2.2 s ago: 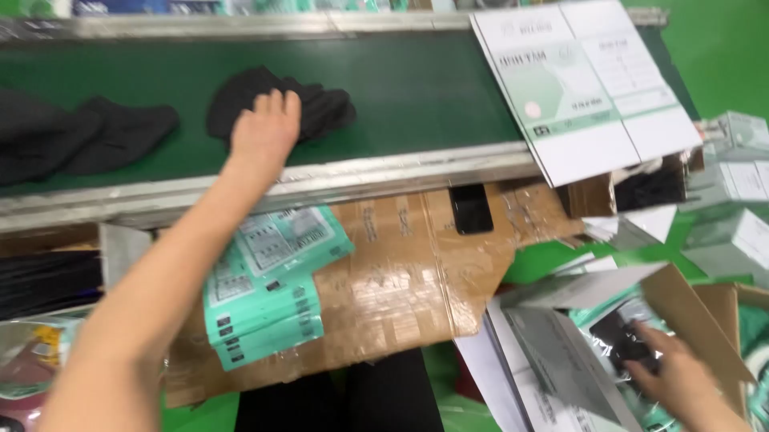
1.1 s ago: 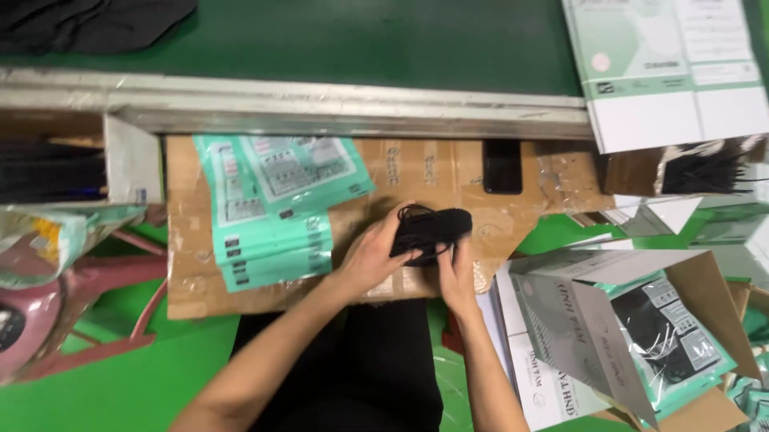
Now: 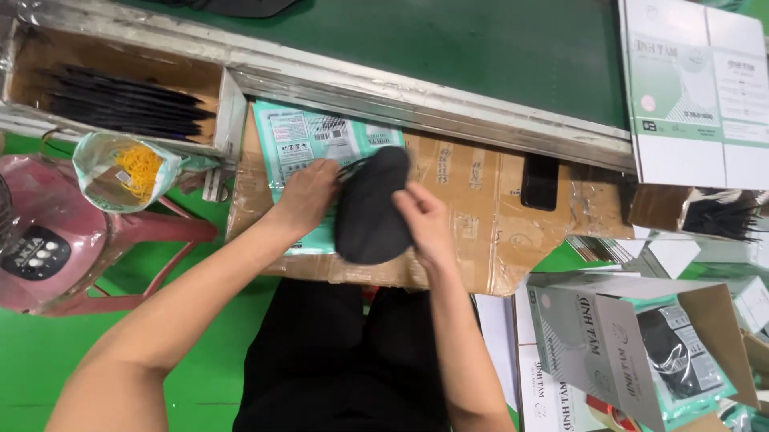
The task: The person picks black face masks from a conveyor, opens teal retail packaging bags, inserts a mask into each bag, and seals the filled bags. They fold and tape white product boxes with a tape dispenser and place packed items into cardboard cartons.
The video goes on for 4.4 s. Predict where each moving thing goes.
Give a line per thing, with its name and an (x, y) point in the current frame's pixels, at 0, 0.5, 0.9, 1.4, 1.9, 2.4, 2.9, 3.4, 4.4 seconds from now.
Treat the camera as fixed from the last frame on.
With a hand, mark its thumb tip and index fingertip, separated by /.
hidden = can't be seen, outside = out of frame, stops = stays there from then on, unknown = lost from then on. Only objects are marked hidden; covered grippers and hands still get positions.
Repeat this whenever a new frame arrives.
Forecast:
stack of black face masks: (373, 208) (363, 204) (370, 215) (408, 218) (440, 216) (442, 281) (436, 282) (468, 197) (468, 197)
teal packaging bag: (315, 150) (301, 166) (329, 168) (367, 156) (447, 215) (462, 280) (448, 284) (471, 203) (471, 203)
white product box: (637, 348) (637, 348) (637, 348) (637, 348) (637, 348) (637, 348) (637, 348) (637, 348) (587, 393)
left hand: (326, 188)/(333, 181) (322, 196)/(333, 185) (340, 213)/(337, 208) (378, 222)/(375, 207) (427, 351)/(430, 337) (448, 241)/(446, 237) (454, 237)/(454, 233) (502, 194)/(511, 156) (599, 425)/(633, 423)
right hand: (403, 195)/(400, 182) (376, 190)/(377, 182) (373, 197)/(386, 192) (423, 235)/(441, 226) (468, 262)/(473, 247) (530, 287)/(548, 275) (510, 270)/(511, 264) (519, 272)/(554, 262) outside

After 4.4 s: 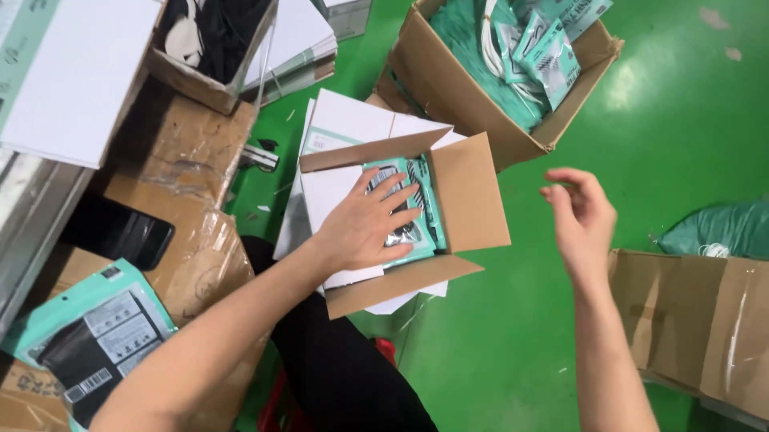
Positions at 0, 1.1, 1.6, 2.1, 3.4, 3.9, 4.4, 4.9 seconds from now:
white product box: (390, 218) (356, 212) (361, 229) (367, 235) (353, 231) (343, 229) (358, 235) (342, 211)
small black fabric scrap: hidden hidden hidden (321, 147) (383, 231) stops
orange tape dispenser: (403, 248) (403, 248) (403, 248) (403, 248) (446, 217) (396, 224) (385, 221) (476, 239)
left hand: (410, 246)/(421, 201) (313, 231)/(251, 169) (325, 243)/(311, 209) (311, 242)/(308, 204) (352, 239)/(335, 217) (272, 209)/(275, 221) (362, 263)/(302, 182) (428, 279)/(434, 221)
right hand: (530, 197)/(537, 165) (382, 192)/(372, 167) (218, 6)/(237, 1) (328, 136)/(330, 135) (478, 211)/(464, 207) (422, 208)/(422, 206) (413, 205)/(418, 208) (476, 240)/(493, 230)

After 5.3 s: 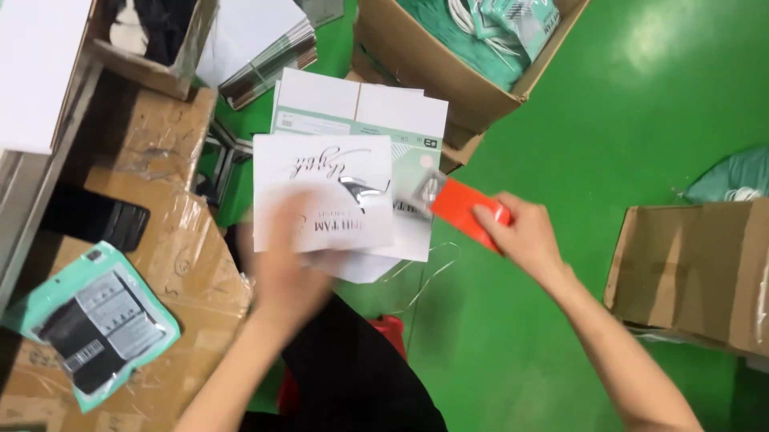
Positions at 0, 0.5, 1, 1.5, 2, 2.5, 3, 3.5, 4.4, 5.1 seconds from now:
white product box: (322, 194) outside hidden hidden hidden hidden hidden hidden hidden hidden
orange tape dispenser: (463, 210) (478, 58) (412, 190) (417, 136) (360, 140) (360, 140) (360, 140) (360, 140) (455, 69) (350, 154)
white product box: (373, 120) (373, 120) (384, 168) (257, 97) (311, 145) (312, 132) (353, 141) (340, 175) (340, 157) (284, 179)
left hand: (341, 242)/(310, 200) (290, 6)/outside (318, 142)/(314, 141) (293, 216)/(265, 217) (268, 48)/(240, 34) (194, 98)/(178, 86) (287, 174)/(291, 150) (302, 274)/(318, 222) (278, 188)/(276, 149) (271, 143)/(277, 155)
right hand: (478, 211)/(486, 216) (527, 66)/(504, 40) (448, 178)/(420, 168) (413, 144)/(434, 128) (334, 211)/(331, 155) (404, 146)/(383, 133) (399, 134)/(385, 129) (375, 134)/(380, 53) (507, 82)/(492, 90) (420, 121)/(414, 122)

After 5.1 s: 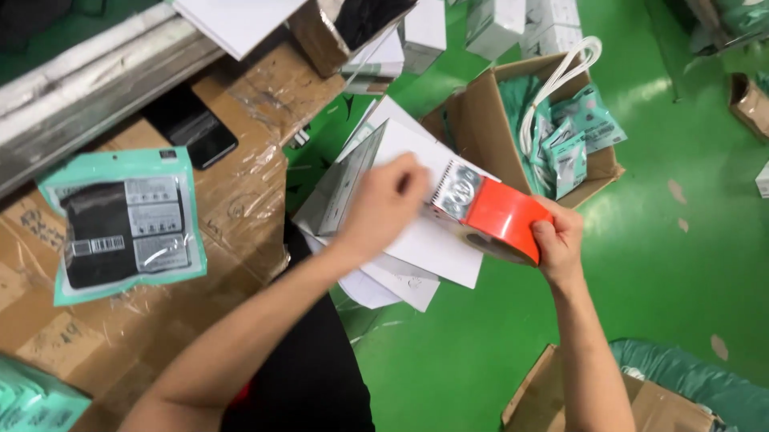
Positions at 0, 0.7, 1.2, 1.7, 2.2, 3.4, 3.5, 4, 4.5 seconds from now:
orange tape dispenser: (495, 216) (427, 189) (567, 273) (559, 264) (503, 204) (477, 218) stops
white product box: (415, 204) (418, 211) (437, 207) (415, 194) (465, 207) (415, 151) (400, 175) (388, 234) (388, 234)
left hand: (425, 171)/(418, 181) (382, 228)/(364, 118) (402, 228)/(463, 207) (499, 251)/(468, 239) (436, 124)/(444, 85) (381, 199)/(380, 199) (379, 232)/(383, 231) (246, 179)/(211, 129) outside
right hand: (538, 214)/(519, 209) (456, 182)/(454, 190) (570, 274)/(573, 278) (537, 259)/(548, 261) (468, 211)/(483, 197) (479, 211)/(472, 192) (464, 226)/(457, 213) (458, 231)/(468, 224) (419, 253)/(421, 246)

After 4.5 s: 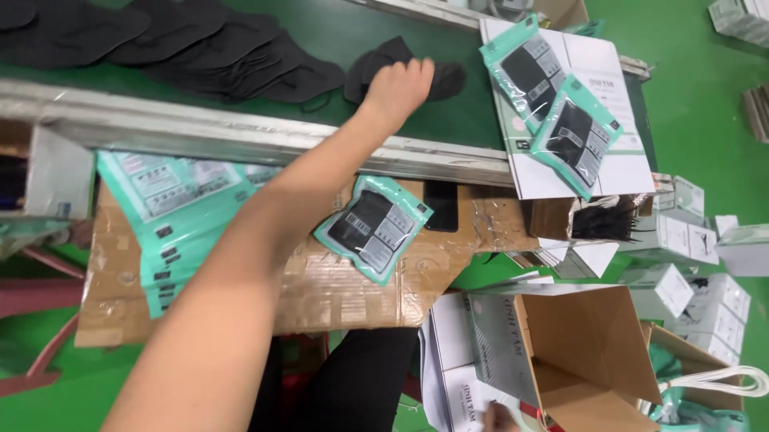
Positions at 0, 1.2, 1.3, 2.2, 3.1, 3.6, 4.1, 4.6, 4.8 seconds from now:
stack of black face masks: (402, 76) (78, 339) (84, 335) (385, 287) (322, 267) (364, 287) (374, 242) (364, 287) (368, 301)
teal packaging bag: (174, 190) (174, 190) (174, 190) (174, 190) (242, 225) (355, 216) (341, 218) (375, 282) (390, 282)
single black face mask: hidden (8, 180) (49, 173) stops
left hand: (417, 83)/(422, 65) (69, 348)/(72, 326) (76, 346)/(81, 326) (335, 290)/(335, 259) (290, 246)/(290, 242) (342, 286)/(336, 273) (347, 265)/(344, 261) (384, 292)/(385, 255) (355, 263)/(355, 254)
right hand: (489, 416)/(491, 412) outside outside (408, 302)/(406, 291) (336, 245)/(341, 227) (386, 267)/(390, 257) (376, 289)/(373, 285) (391, 298)/(400, 286) (447, 279)/(471, 258)

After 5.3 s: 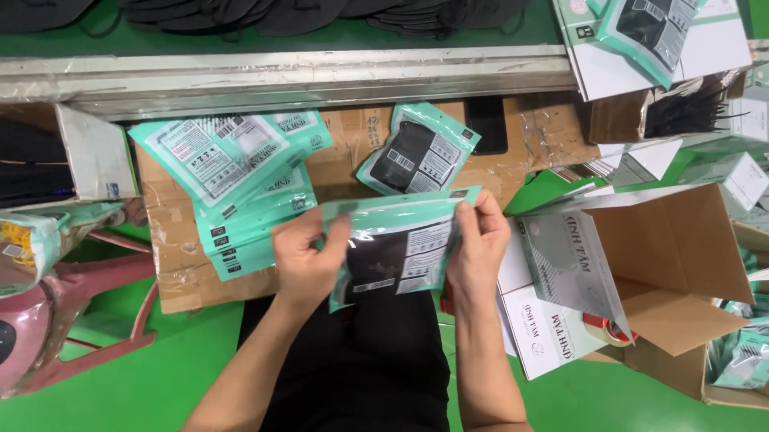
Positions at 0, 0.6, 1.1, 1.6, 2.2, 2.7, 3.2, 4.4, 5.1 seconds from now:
stack of black face masks: (377, 260) (385, 254) (391, 251) (419, 243) (448, 214) (450, 224) (450, 224) (450, 224) hidden
teal packaging bag: (396, 246) (405, 234) (417, 231) (434, 227) (453, 216) (434, 227) stops
stack of black face masks: hidden hidden hidden hidden (320, 58) (397, 234) (400, 230) (288, 154) (405, 220)
single black face mask: hidden hidden hidden hidden hidden hidden hidden outside (355, 176)
left hand: (341, 211)/(341, 226) (371, 222)/(374, 214) (375, 217)/(378, 209) (408, 221)/(404, 207) (287, 54)/(301, 27) (381, 261)/(362, 197) (383, 251)/(354, 196) outside (269, 202)/(235, 150)
right hand: (455, 205)/(455, 206) (449, 211)/(442, 200) (442, 214)/(442, 205) (428, 228)/(426, 213) (443, 189)/(474, 151) (381, 264)/(418, 199) (403, 249)/(406, 220) (312, 136)/(297, 105) (413, 227)/(418, 215)

